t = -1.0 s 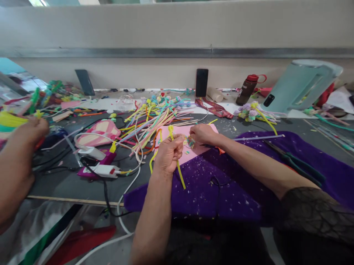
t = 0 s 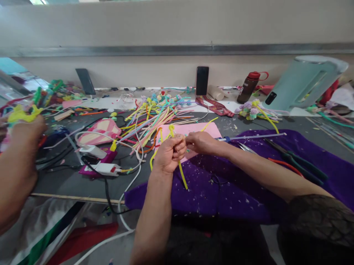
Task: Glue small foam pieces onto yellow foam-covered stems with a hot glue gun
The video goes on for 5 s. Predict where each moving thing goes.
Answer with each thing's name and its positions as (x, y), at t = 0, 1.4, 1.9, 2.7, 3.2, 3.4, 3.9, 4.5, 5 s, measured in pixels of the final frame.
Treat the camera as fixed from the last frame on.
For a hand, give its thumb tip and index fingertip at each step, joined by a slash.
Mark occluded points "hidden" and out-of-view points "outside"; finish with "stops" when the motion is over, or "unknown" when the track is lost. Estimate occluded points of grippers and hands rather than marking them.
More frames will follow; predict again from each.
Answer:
yellow fuzzy stem with knotted tip: (179, 158) (185, 160) (186, 160) (187, 160) (187, 161) (186, 160) (188, 160) stops
left hand: (185, 139)/(179, 144) (199, 141)/(193, 142) (201, 145)/(197, 145) (199, 143)/(194, 145) (196, 140)/(196, 139) (193, 138)/(194, 142) (201, 142)/(198, 144) stops
right hand: (189, 145)/(187, 145) (196, 144)/(197, 140) (200, 145)/(194, 143) (200, 144)/(200, 145) (205, 131)/(205, 133) (205, 131)/(205, 135) (199, 137)/(200, 140) (199, 141)/(198, 141) (230, 115)/(227, 116)

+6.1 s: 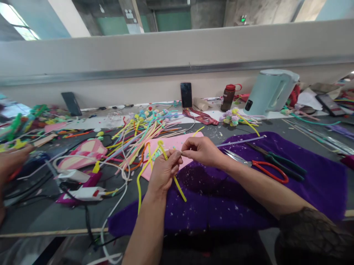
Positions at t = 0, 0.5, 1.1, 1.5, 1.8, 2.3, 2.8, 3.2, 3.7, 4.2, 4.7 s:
yellow fuzzy stem with knotted tip: (173, 173) (173, 172) (174, 175) (174, 176) (174, 173) (180, 166) (164, 182) (170, 183) (169, 186) stops
small green foam piece: hidden (183, 154) (182, 152) (182, 150) (183, 155) (179, 155) (175, 156) hidden hidden hidden hidden
left hand: (181, 151)/(180, 157) (182, 153)/(182, 159) (181, 152)/(182, 157) (179, 151)/(183, 157) (171, 150)/(179, 152) (171, 150)/(177, 148) (171, 152)/(173, 153) (182, 157)/(182, 159) (185, 159)/(185, 163) stops
right hand: (184, 153)/(184, 154) (184, 155)/(184, 156) (184, 149)/(182, 151) (184, 150)/(184, 151) (185, 157)/(185, 156) (177, 170)/(178, 171) (184, 159)/(184, 158) (192, 142)/(193, 143) (194, 148)/(193, 148) (193, 150)/(194, 151) (192, 150)/(190, 150)

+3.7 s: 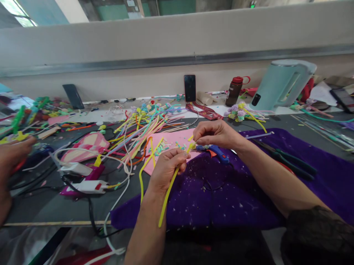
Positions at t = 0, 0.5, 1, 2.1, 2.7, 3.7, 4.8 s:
yellow fuzzy stem with knotted tip: (171, 183) (172, 183) (171, 183) (169, 186) (170, 185) (171, 185) (179, 170)
left hand: (188, 155)/(189, 159) (190, 155)/(190, 160) (189, 155)/(190, 159) (186, 156)/(189, 163) (186, 155)/(189, 160) (186, 153)/(189, 158) (179, 148)/(183, 146)
right hand: (198, 143)/(198, 143) (197, 145)/(198, 147) (196, 146)/(194, 146) (196, 146)/(189, 145) (196, 140)/(187, 139) (193, 151)/(189, 144) (178, 160)/(180, 165)

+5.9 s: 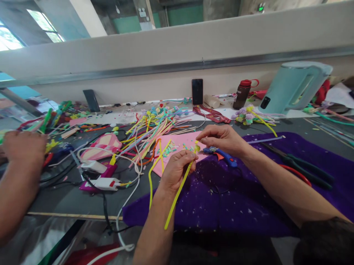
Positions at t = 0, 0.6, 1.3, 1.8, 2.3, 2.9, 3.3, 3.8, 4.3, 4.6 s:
yellow fuzzy stem with knotted tip: (181, 185) (180, 190) (179, 190) (177, 188) (185, 180) (187, 179) (182, 169) (184, 166) stops
left hand: (197, 155)/(197, 159) (198, 158)/(199, 162) (199, 157)/(200, 162) (194, 154)/(197, 159) (190, 150)/(193, 153) (189, 149)/(192, 150) (181, 144)/(183, 146) stops
right hand: (202, 141)/(198, 141) (203, 148)/(201, 150) (201, 148)/(202, 152) (204, 133)/(197, 137) (200, 142)/(194, 140) (200, 142)/(193, 140) (205, 139)/(198, 137) (204, 146)/(196, 141) (204, 158)/(194, 157) (210, 182)/(205, 185)

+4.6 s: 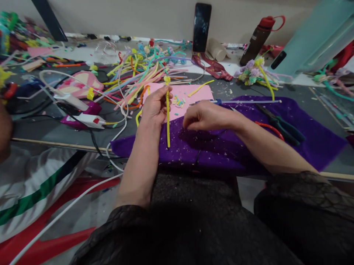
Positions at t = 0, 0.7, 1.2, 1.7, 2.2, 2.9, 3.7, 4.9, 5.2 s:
right hand: (191, 127)/(186, 130) (195, 133)/(195, 134) (194, 132)/(189, 131) (183, 160)/(179, 161) (182, 149)/(183, 151) (179, 174)/(177, 170) (195, 184)/(196, 187) (236, 130)/(235, 134) (238, 78)/(233, 81)

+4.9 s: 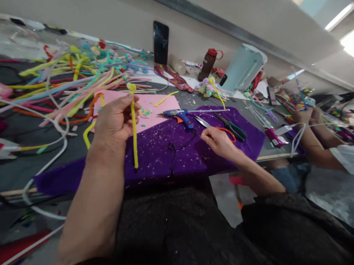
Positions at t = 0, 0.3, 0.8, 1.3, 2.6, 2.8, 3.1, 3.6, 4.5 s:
yellow fuzzy stem with knotted tip: (134, 126) (134, 126) (135, 128) (136, 129) (149, 144) (149, 143) (149, 144) (149, 144) (139, 138)
left hand: (135, 98)/(133, 99) (138, 99)/(136, 97) (137, 100)/(139, 99) (139, 104)/(140, 102) (165, 122)/(166, 129) (166, 123)/(167, 129) (167, 123)/(165, 130) (167, 125)/(164, 132) (152, 109)/(154, 113)
right hand: (203, 137)/(203, 141) (198, 94)/(195, 96) (184, 91)/(179, 91) (182, 107)/(178, 108) (175, 123)/(166, 107) (174, 124)/(166, 113) (172, 124)/(166, 117) (171, 127)/(164, 118) (181, 125)/(189, 124)

